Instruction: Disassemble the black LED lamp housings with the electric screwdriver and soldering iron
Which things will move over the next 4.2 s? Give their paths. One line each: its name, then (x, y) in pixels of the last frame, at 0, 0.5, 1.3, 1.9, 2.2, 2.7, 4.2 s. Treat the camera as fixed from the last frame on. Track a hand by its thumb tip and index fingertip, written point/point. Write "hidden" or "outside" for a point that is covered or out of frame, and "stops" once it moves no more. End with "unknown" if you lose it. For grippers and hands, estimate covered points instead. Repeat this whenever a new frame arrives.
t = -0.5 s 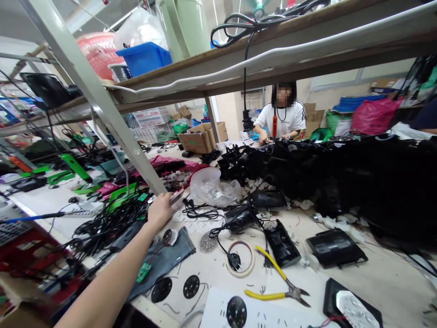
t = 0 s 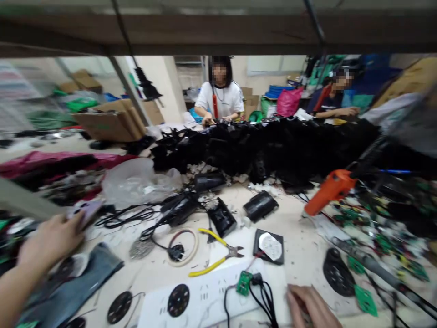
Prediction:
orange electric screwdriver: (329, 192) (329, 192) (329, 192) (329, 192) (332, 191) (339, 220) (337, 213)
round black perforated disc: (178, 300) (178, 300) (179, 299) (181, 290) (181, 287) (204, 262) (193, 243)
purple smartphone: (82, 217) (90, 231) stops

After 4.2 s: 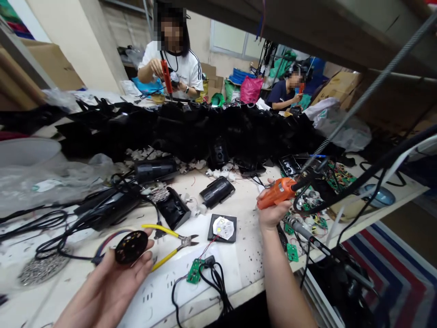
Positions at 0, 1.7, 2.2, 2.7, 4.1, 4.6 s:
orange electric screwdriver: (277, 193) hidden hidden hidden (240, 209) hidden
round black perforated disc: (131, 247) hidden hidden hidden (222, 225) (221, 231)
left hand: (123, 247)/(137, 236) (212, 242)/(215, 246) (215, 247)/(218, 242) (205, 231)/(206, 225) (223, 238)/(227, 226) (224, 241)/(226, 227)

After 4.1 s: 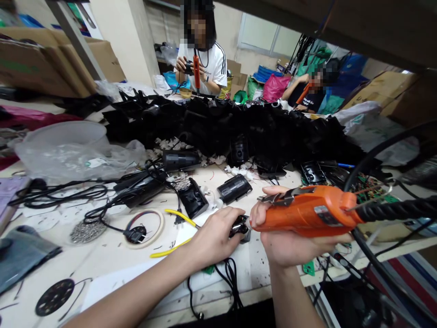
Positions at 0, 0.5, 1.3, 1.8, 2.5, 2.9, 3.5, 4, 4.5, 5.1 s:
small motor with white mount: (240, 229) (239, 231) (238, 228) (239, 227) (238, 227) (238, 227) (237, 225) (241, 218) (242, 216) (190, 233)
round black perforated disc: (240, 222) (238, 227) (239, 226) (239, 225) (241, 224) (241, 224) (239, 223) (245, 214) (246, 211) hidden
black plastic housing half: (193, 198) (193, 198) (193, 198) (193, 198) (193, 198) (193, 198) (205, 199) (188, 206) (178, 229) (174, 252)
green circuit board with black cord: (208, 269) (208, 269) (208, 269) (208, 269) (208, 269) (208, 269) (208, 269) (215, 255) (213, 254) (206, 271)
left hand: (239, 234)/(244, 224) (239, 238)/(243, 225) (240, 237)/(241, 225) (242, 237)/(240, 224) (190, 198)/(186, 198) (198, 201)/(184, 197) (201, 201)/(194, 185) (187, 202)/(190, 196) (169, 214)/(181, 214) (175, 221)/(197, 227)
right hand: (346, 227)/(272, 193) (320, 218)/(260, 191) (311, 208)/(254, 198) (317, 205)/(257, 194) (302, 195)/(289, 191) (247, 247)/(243, 242) (244, 239)/(240, 236) (249, 234)/(241, 229) (250, 227)/(244, 228) (200, 231)/(213, 231)

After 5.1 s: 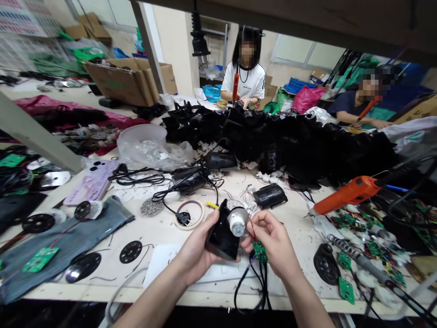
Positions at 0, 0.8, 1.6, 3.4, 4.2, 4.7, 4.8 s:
small motor with white mount: (238, 221) (233, 230) (237, 229) (240, 232) (236, 226) (220, 215) (218, 214)
black plastic housing half: (223, 235) (229, 241) (236, 239) hidden (241, 232) (226, 215) (224, 213)
green circuit board with black cord: (261, 251) hidden hidden hidden hidden (244, 226) (246, 225)
left hand: (221, 211)/(237, 220) (223, 212)/(243, 229) (229, 212)/(250, 232) unknown
right hand: (247, 221)/(254, 225) (243, 227)/(246, 230) (246, 228)/(248, 232) (254, 227)/(248, 230) (254, 220)/(244, 217) (243, 233)/(246, 224) (249, 226)/(249, 222)

